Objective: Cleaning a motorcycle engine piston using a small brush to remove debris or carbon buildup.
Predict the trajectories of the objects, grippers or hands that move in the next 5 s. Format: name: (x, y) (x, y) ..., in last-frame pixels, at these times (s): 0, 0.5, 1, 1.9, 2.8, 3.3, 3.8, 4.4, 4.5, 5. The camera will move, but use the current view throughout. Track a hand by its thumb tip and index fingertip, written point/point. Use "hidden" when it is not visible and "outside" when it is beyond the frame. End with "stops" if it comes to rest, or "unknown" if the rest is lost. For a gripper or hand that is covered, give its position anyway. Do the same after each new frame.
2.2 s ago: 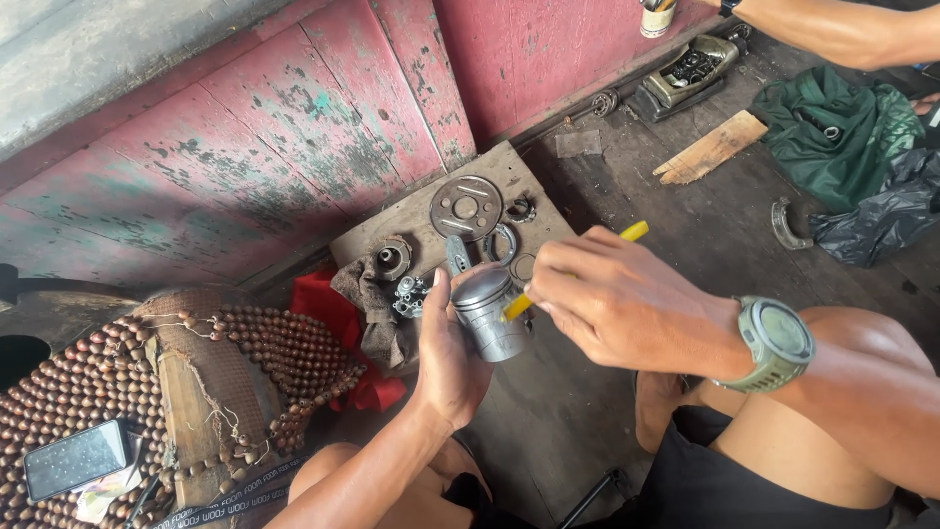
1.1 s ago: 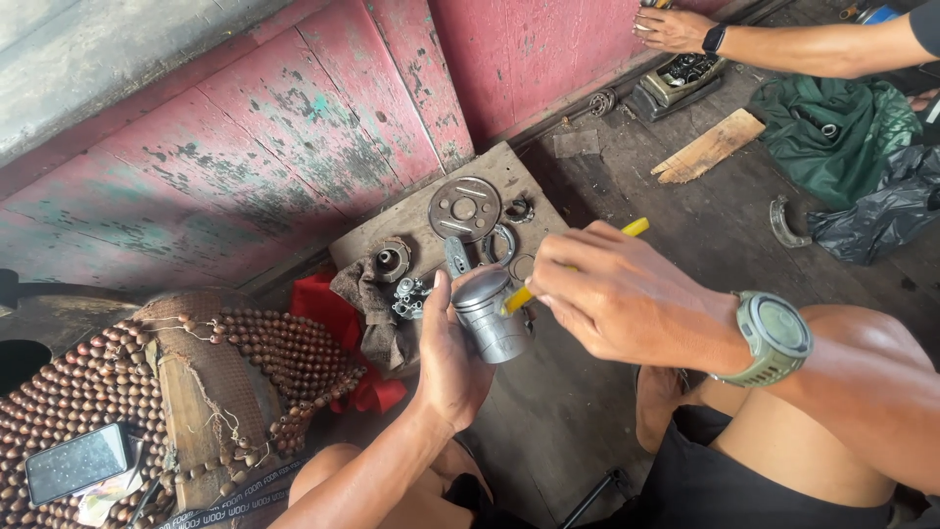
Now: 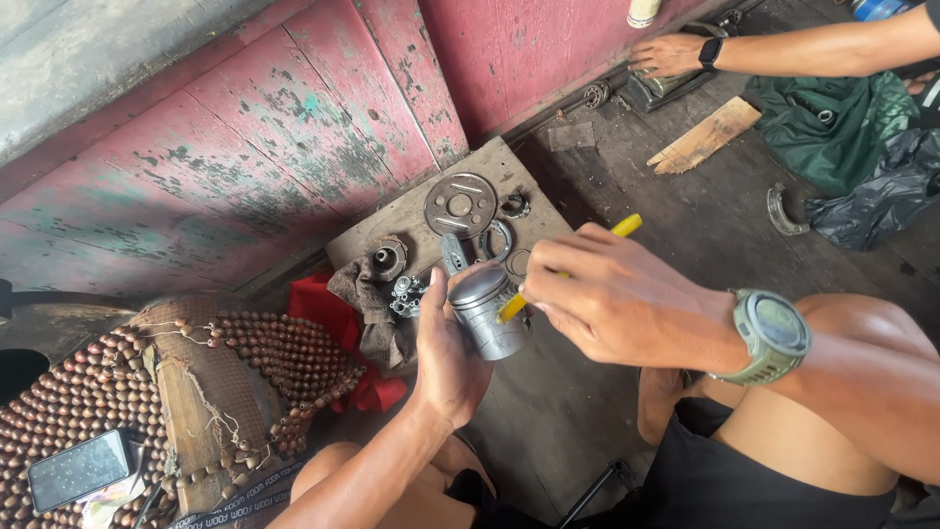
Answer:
silver metal piston: (489, 313) (495, 311) (505, 308) (522, 304) (508, 315) stops
yellow toothbrush: (564, 273) (584, 254) (592, 267) (637, 174) (582, 272) (589, 261) (590, 258) (594, 256) (589, 270) (594, 260)
left hand: (435, 270)/(495, 267) (442, 265)/(505, 263) (455, 262)/(516, 263) (475, 263)/(533, 265) (461, 276)/(513, 273) (457, 271)/(516, 267) (464, 271)/(518, 269) stops
right hand: (538, 296)/(548, 303) (553, 274)/(567, 277) (561, 287)/(582, 291) (619, 183)/(617, 172) (550, 305)/(553, 307) (551, 288)/(563, 292) (560, 280)/(566, 288) (559, 278)/(569, 284) (556, 292)/(561, 298) (561, 285)/(566, 290)

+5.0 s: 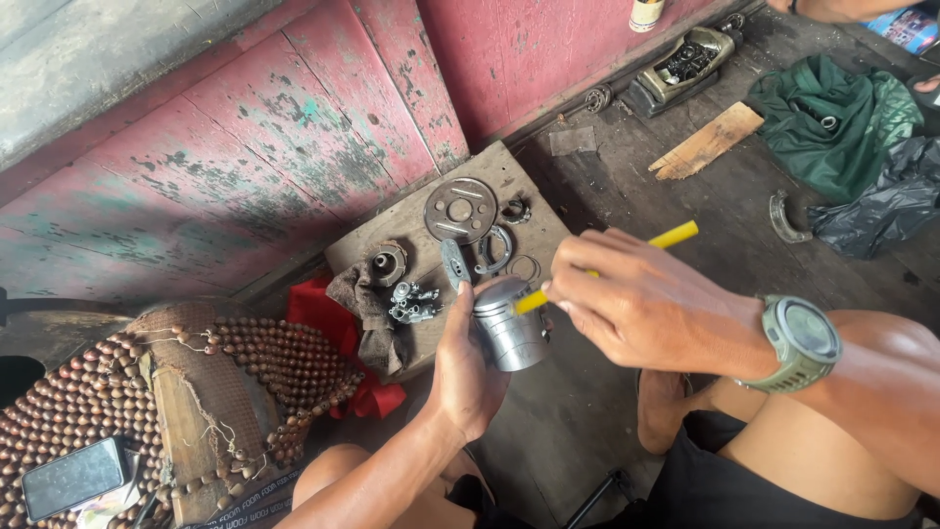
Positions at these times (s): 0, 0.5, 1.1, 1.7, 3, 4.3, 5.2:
right hand: (561, 296)/(566, 302) (563, 301)/(568, 306) (554, 316)/(563, 320) (554, 312)/(562, 319) (568, 294)/(572, 304) (565, 301)/(575, 310) (562, 318)/(571, 321)

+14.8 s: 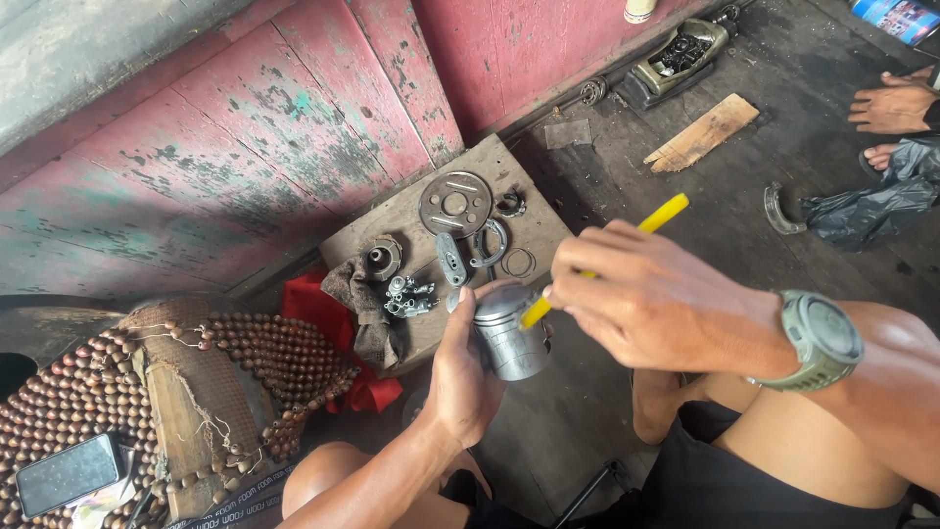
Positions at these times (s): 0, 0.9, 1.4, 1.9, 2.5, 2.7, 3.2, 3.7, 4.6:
yellow toothbrush: (592, 272) (576, 291) (588, 273) (579, 287) (585, 272) (578, 287) (581, 289) (584, 280) (586, 277)
right hand: (557, 300)/(574, 304) (550, 311)/(557, 324) (555, 298)/(566, 303) (548, 308)/(555, 316) (554, 292)/(565, 301) (551, 307)/(559, 320) (554, 306)/(560, 320) (548, 299)/(563, 305) (548, 298)/(562, 304)

